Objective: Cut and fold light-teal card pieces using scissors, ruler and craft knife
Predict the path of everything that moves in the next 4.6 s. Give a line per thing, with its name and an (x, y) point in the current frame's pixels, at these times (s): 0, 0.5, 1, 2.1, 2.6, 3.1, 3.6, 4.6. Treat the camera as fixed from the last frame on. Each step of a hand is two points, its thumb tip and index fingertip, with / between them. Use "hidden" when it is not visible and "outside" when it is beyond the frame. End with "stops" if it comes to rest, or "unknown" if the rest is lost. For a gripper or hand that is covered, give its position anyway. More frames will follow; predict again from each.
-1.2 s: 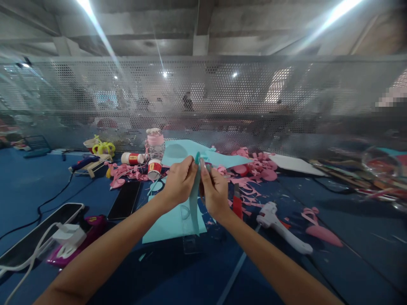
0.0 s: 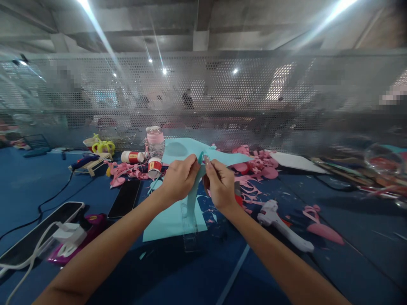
light-teal card strip: (195, 185) (198, 181) (198, 179) (201, 177) (201, 180) stops
left hand: (199, 162)/(193, 172) (197, 159)/(191, 171) (200, 161)/(190, 173) (205, 161)/(192, 174) (209, 165)/(192, 176) (203, 159)/(193, 172) (201, 158)/(191, 173) (194, 157)/(188, 174)

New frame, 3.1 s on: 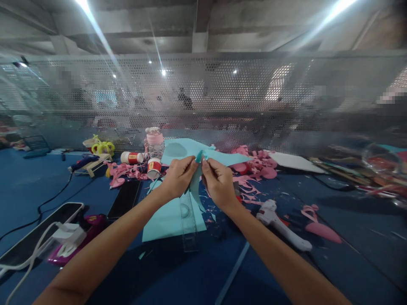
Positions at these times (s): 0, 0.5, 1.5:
left hand: (202, 159)/(192, 173) (200, 158)/(190, 173) (192, 157)/(187, 174)

